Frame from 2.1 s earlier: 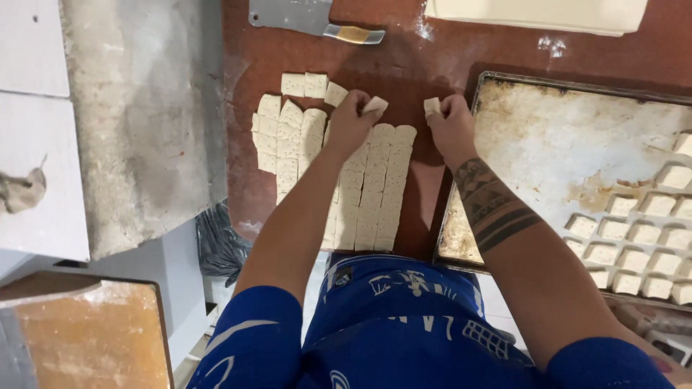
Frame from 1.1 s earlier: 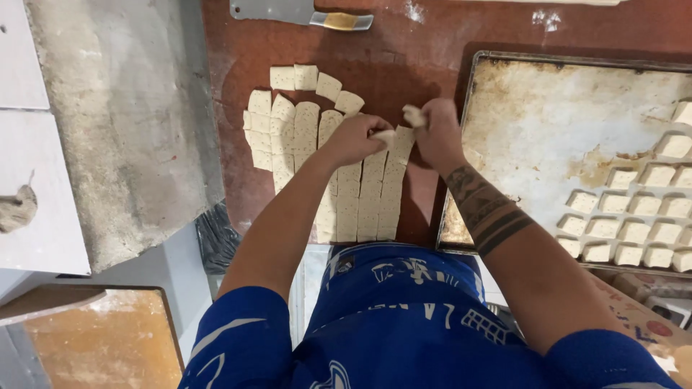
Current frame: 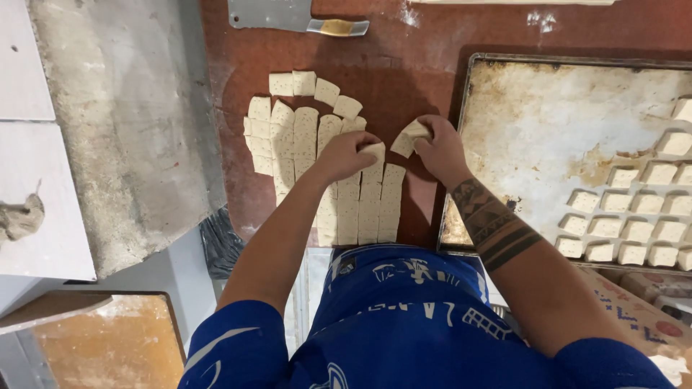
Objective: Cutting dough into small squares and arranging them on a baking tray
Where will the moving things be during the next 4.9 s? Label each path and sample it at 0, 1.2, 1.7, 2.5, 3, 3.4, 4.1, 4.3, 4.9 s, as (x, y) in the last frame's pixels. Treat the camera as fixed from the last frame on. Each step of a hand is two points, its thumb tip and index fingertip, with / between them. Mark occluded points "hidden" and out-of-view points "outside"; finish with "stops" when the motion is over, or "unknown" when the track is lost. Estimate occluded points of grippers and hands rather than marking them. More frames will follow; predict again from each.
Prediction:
small stack of dough squares: (372, 151) (371, 164) (378, 173) (400, 178) (524, 242) (528, 243) (523, 225) (522, 219) (526, 197)
small stack of dough squares: (411, 137) (417, 149) (397, 172) (485, 177) (565, 242) (547, 246) (547, 231) (543, 223) (550, 199)
left hand: (377, 159)/(378, 140) (372, 174)/(368, 149) (378, 187)/(376, 165) (404, 186)/(400, 163) (531, 249)/(527, 228) (529, 249)/(528, 230) (527, 236)/(529, 207) (516, 229)/(528, 207) (521, 208)/(530, 185)
right hand: (420, 140)/(420, 120) (412, 160)/(420, 141) (398, 181)/(397, 159) (504, 186)/(498, 159) (579, 247)/(560, 227) (551, 261)/(542, 230) (545, 243)/(546, 214) (543, 238)/(544, 210) (551, 214)/(552, 185)

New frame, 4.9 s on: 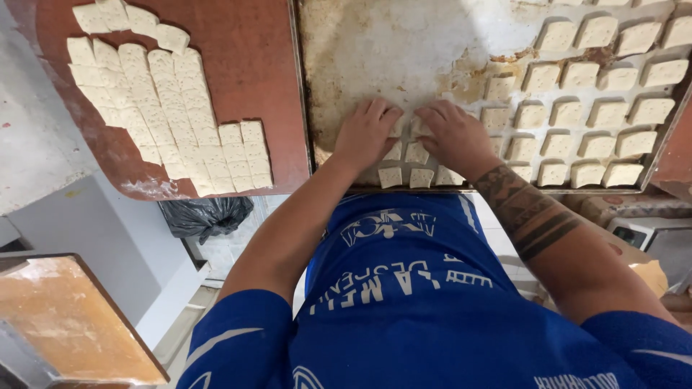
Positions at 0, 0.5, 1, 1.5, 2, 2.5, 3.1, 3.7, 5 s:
small stack of dough squares: (396, 126) (397, 107) (438, 95) (434, 94) (430, 94) (462, 70) hidden hidden hidden
small stack of dough squares: (421, 126) (435, 108) (456, 94) (459, 97) (513, 89) (511, 70) (472, 56) hidden hidden
small stack of dough squares: hidden hidden hidden hidden hidden hidden hidden (250, 135) (267, 142)
left hand: (394, 139)/(397, 113) (402, 122)/(401, 98) (433, 107)/(440, 80) (424, 107)/(423, 105) (417, 112)/(424, 104) (468, 78)/(467, 71) (433, 50)/(452, 28) (240, 148)/(234, 136) (234, 149)/(231, 135)
right hand: (423, 143)/(419, 110) (430, 116)/(427, 96) (461, 103)/(456, 77) (469, 119)/(474, 110) (512, 103)/(530, 93) (520, 73)/(520, 64) (499, 71)/(497, 56) (261, 144)/(255, 119) (278, 144)/(273, 132)

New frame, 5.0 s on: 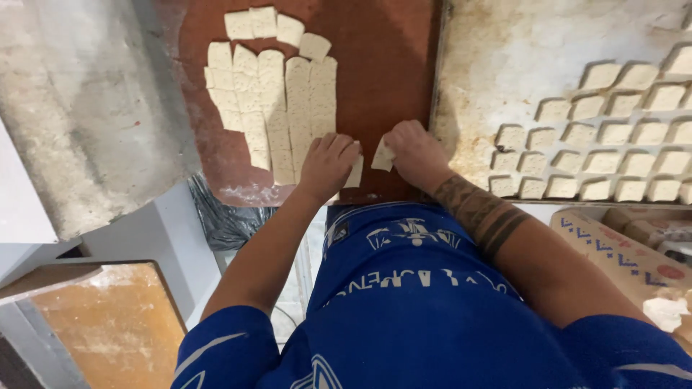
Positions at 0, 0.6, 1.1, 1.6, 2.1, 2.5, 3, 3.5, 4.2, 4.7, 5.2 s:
small stack of dough squares: (353, 151) (400, 152) (526, 59) (633, 40) (645, 8) outside hidden hidden hidden hidden hidden
small stack of dough squares: (384, 153) (426, 125) (691, 48) (653, 45) (672, 11) outside hidden hidden hidden hidden hidden
small stack of dough squares: hidden (345, 175) (345, 175) (345, 175) (345, 175) (345, 175) (345, 175) (347, 181) (349, 189) stops
small stack of dough squares: hidden hidden hidden (401, 147) (401, 147) (401, 147) (401, 147) (382, 163) (376, 162) (361, 149) (471, 160)
left hand: (353, 159)/(354, 146) (401, 157)/(397, 141) (528, 71)/(521, 29) (612, 48)/(627, 41) (634, 15)/(642, 5) outside (345, 133)/(345, 126) (376, 168)/(369, 152) (343, 189)/(347, 176) (342, 193)/(345, 183) (344, 196)/(347, 184)
right hand: (394, 156)/(392, 144) (433, 130)/(429, 114) (691, 58)/(687, 41) (663, 46)/(666, 44) (680, 14)/(674, 6) outside (450, 154)/(443, 143) (387, 147)/(387, 148) (380, 170)/(372, 148) (362, 166)/(366, 151) (478, 172)/(484, 156)

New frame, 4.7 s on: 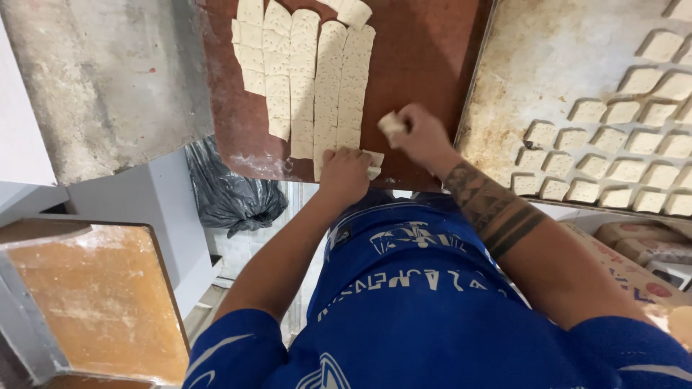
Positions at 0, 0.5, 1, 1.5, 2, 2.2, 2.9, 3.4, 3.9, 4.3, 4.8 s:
small stack of dough squares: (373, 164) (374, 169) (554, 123) (566, 107) (569, 81) (568, 81) (574, 74) (574, 74) hidden hidden hidden
small stack of dough squares: (391, 125) (503, 150) (641, 128) (665, 119) (611, 77) (619, 75) (643, 39) (643, 30) (643, 30) hidden hidden
rounded dough square: (354, 12) (354, 12) (354, 12) (354, 12) (354, 12) (354, 12) (354, 12) (373, 20) (549, 76) (573, 48) (589, 38)
left hand: (364, 170)/(368, 160) (364, 174)/(370, 161) (548, 121)/(547, 112) (555, 110)/(553, 103) (558, 79)/(562, 71) (556, 81)/(557, 75) (435, 31)/(443, 16) (372, 32)/(373, 25) (473, 103)/(470, 79) (399, 108)/(395, 95) outside
right hand: (391, 143)/(397, 128) (508, 164)/(517, 148) (641, 142)/(656, 126) (659, 134)/(669, 118) (621, 83)/(613, 73) (628, 80)/(616, 74) (637, 48)/(645, 37) (526, 111)/(531, 96) (550, 87)/(556, 78) (579, 48)/(596, 37) (403, 14)/outside

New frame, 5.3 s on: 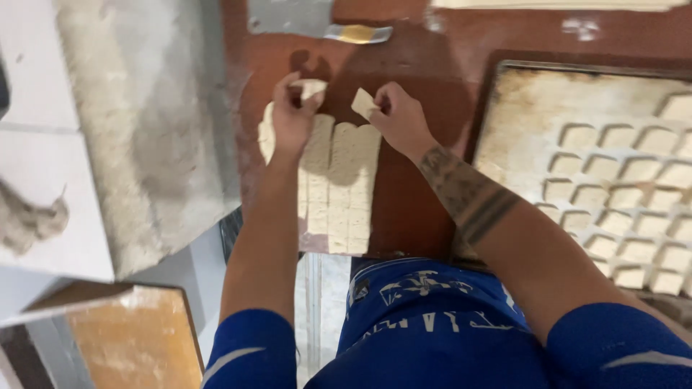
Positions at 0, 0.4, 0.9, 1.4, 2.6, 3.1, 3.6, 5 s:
dough square: (364, 104) (646, 121) (625, 109) (638, 106) (638, 106) (638, 106) (638, 106) hidden
pair of dough squares: (311, 90) (496, 98) (602, 106) (595, 101) (595, 101) (595, 101) (595, 101) hidden
small stack of dough squares: hidden hidden hidden hidden (350, 153) (340, 143) (345, 170) (394, 195)
small stack of dough squares: hidden hidden hidden hidden (366, 153) (387, 141) (366, 169) (475, 193)
left hand: (319, 96)/(305, 86) (493, 107)/(500, 84) (596, 106)/(599, 97) (424, 129)/(421, 124) (342, 161)/(346, 145) (343, 156)/(343, 139) (344, 180)/(349, 156) (400, 201)/(397, 177)
right hand: (379, 114)/(384, 105) (644, 136)/(658, 117) (636, 115)/(650, 101) (537, 174)/(542, 157) (370, 166)/(374, 144) (389, 148)/(390, 137) (366, 186)/(372, 163) (487, 205)/(485, 181)

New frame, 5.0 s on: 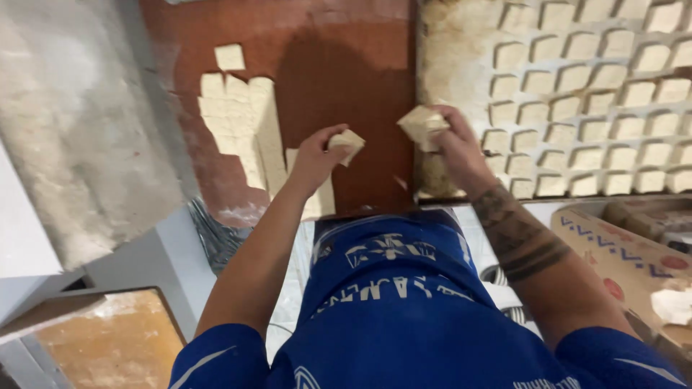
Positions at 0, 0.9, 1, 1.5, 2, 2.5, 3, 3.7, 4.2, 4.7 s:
small stack of dough squares: (346, 145) (435, 192) (435, 190) (445, 173) (442, 167) (446, 171) (447, 144) (445, 117) stops
small stack of dough squares: (423, 126) (471, 190) (470, 187) (473, 170) (467, 165) (469, 166) (466, 142) (468, 115) (474, 113) (474, 113)
left hand: (352, 148)/(346, 127) (433, 204)/(442, 179) (435, 201)/(441, 177) (447, 180)/(446, 163) (439, 158)/(439, 159) (447, 169)/(441, 165) (447, 140)/(445, 137) (446, 119)/(445, 112) (439, 142)/(439, 139) (439, 150)/(431, 141)
right hand: (436, 135)/(431, 113) (470, 205)/(458, 173) (471, 199)/(459, 169) (470, 182)/(463, 156) (465, 178)/(464, 154) (466, 179)/(464, 156) (465, 156)/(462, 136) (467, 125)/(464, 106) (468, 151)/(466, 135) (472, 149)/(472, 130)

